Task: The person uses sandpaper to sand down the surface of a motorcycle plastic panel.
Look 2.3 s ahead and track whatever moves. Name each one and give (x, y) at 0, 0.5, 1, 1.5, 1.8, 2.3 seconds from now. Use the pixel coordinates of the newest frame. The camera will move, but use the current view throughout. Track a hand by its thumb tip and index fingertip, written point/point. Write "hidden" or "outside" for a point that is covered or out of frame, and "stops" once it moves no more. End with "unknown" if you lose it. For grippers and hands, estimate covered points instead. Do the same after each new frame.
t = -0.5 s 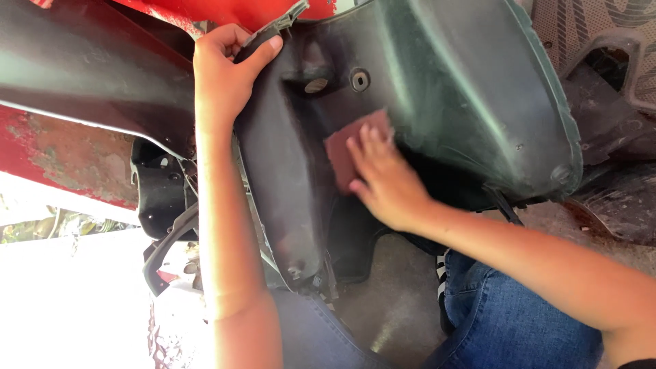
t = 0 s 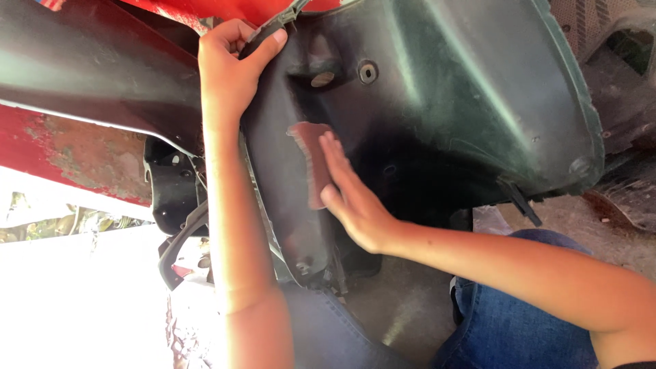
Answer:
reddish-brown sandpaper: (316, 164) (324, 193) (347, 166) (317, 186) (317, 172) (307, 212)
right hand: (324, 191)/(326, 138) (336, 214)/(341, 166) (341, 200)/(350, 159) (334, 205)/(334, 156) (333, 196)/(334, 149) (328, 244)/(307, 206)

